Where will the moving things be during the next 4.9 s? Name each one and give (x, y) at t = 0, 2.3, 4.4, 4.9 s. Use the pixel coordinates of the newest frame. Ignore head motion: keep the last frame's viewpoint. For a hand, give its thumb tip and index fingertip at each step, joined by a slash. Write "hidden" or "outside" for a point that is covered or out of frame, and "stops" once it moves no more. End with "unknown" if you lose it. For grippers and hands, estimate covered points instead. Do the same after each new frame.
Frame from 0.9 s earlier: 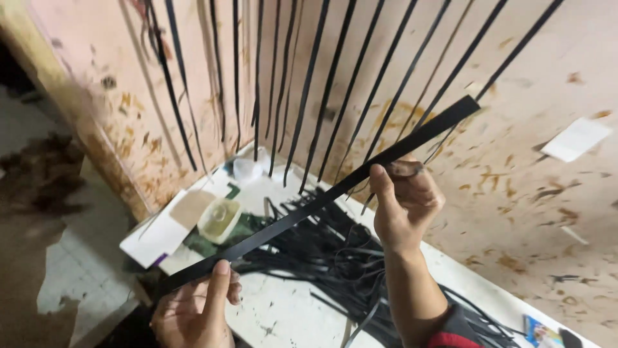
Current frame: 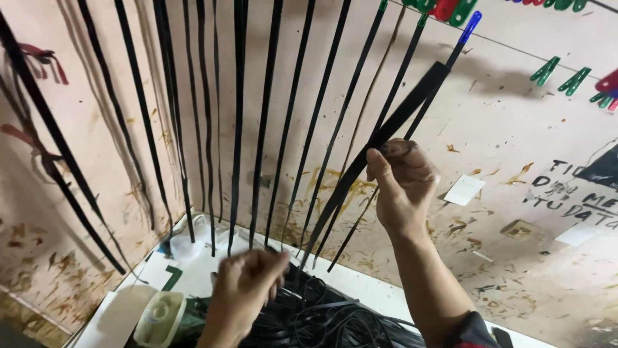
black leather strap: (350, 178) (282, 137) (232, 141) (181, 136)
left hand: (285, 263)/(280, 283) (292, 41)/(291, 54) (228, 137)/(228, 101) (172, 128)/(175, 96)

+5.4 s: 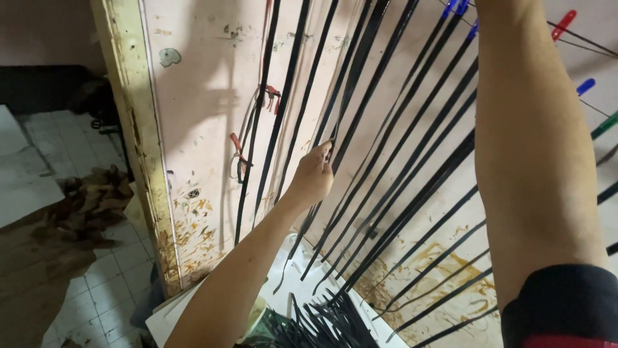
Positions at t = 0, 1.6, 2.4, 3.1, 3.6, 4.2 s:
left hand: (322, 165)/(331, 144) (350, 204)/(346, 171) outside outside outside outside

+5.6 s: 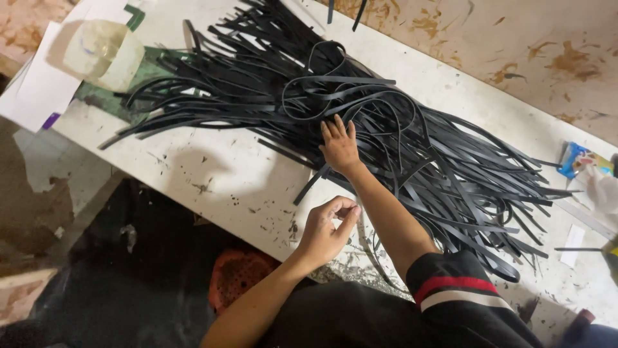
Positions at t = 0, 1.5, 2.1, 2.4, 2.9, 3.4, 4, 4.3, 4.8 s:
black leather strap: hidden (588, 342) outside outside outside outside outside outside outside
left hand: (358, 210)/(358, 215) (576, 339)/(583, 331) outside outside outside outside outside outside outside
right hand: (322, 147)/(323, 125) outside outside outside outside outside outside outside outside

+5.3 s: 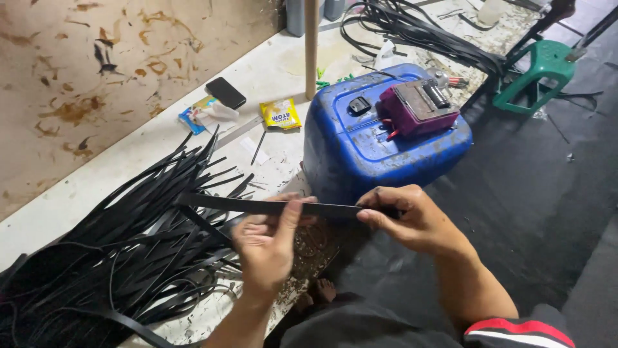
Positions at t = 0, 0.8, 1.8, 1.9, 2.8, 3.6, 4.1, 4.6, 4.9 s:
black leather strap: (261, 207) (408, 121) (352, 59) (352, 60) (354, 74) (355, 92) (418, 97) (410, 105) (414, 105)
left hand: (294, 205)/(288, 208) (403, 124)/(396, 119) (430, 71)/(431, 69) (431, 67)/(432, 71) (438, 75)/(442, 80) (442, 85)/(445, 86) (412, 101)/(408, 100) (406, 108)/(397, 111) (410, 109)/(404, 110)
right hand: (361, 215)/(360, 215) (454, 123)/(449, 118) (434, 88)/(429, 83) (434, 87)/(432, 84) (433, 93)/(440, 94) (445, 90)/(447, 92) (430, 93)/(433, 95) (429, 95)/(435, 98) (438, 95)/(446, 98)

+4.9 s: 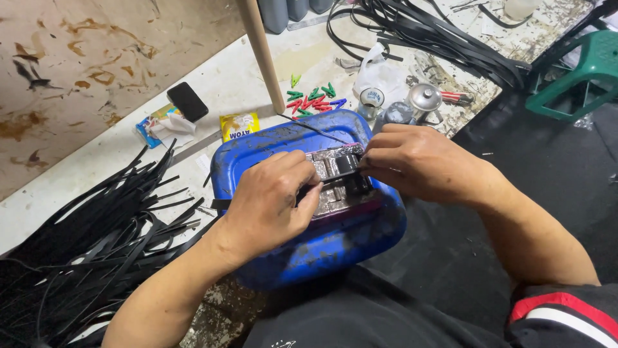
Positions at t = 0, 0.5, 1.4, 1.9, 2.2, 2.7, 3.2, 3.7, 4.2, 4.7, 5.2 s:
black leather strap: (328, 180) (238, 204) (242, 194) (239, 193) (240, 194) (240, 197) (243, 192) (356, 173) stops
left hand: (320, 187)/(310, 189) (340, 180)/(335, 184) (338, 178)/(338, 182) (335, 178)/(335, 184) (338, 177)/(339, 183) stops
right hand: (363, 168)/(375, 171) (360, 171)/(370, 172) (390, 163)/(400, 165) (391, 161)/(398, 162) (370, 166)/(375, 168) (377, 166)/(382, 170) (385, 166)/(390, 170) (390, 165)/(396, 168) (392, 167)/(397, 170) (378, 170)/(386, 173) (371, 171)/(378, 174)

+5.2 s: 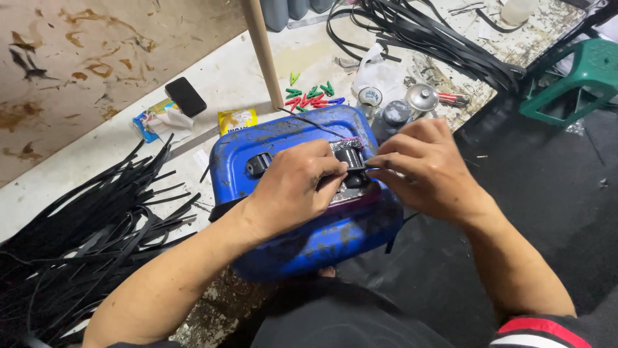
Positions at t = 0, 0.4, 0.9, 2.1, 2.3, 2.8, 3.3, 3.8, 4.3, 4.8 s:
right hand: (371, 166)/(377, 169) (378, 166)/(387, 168) (366, 166)/(375, 168) (388, 167)/(397, 165) (360, 168)/(370, 169) (366, 167)/(377, 169) (381, 164)/(390, 166) (386, 166)/(395, 166) (386, 165)/(395, 164) (371, 166)/(382, 166)

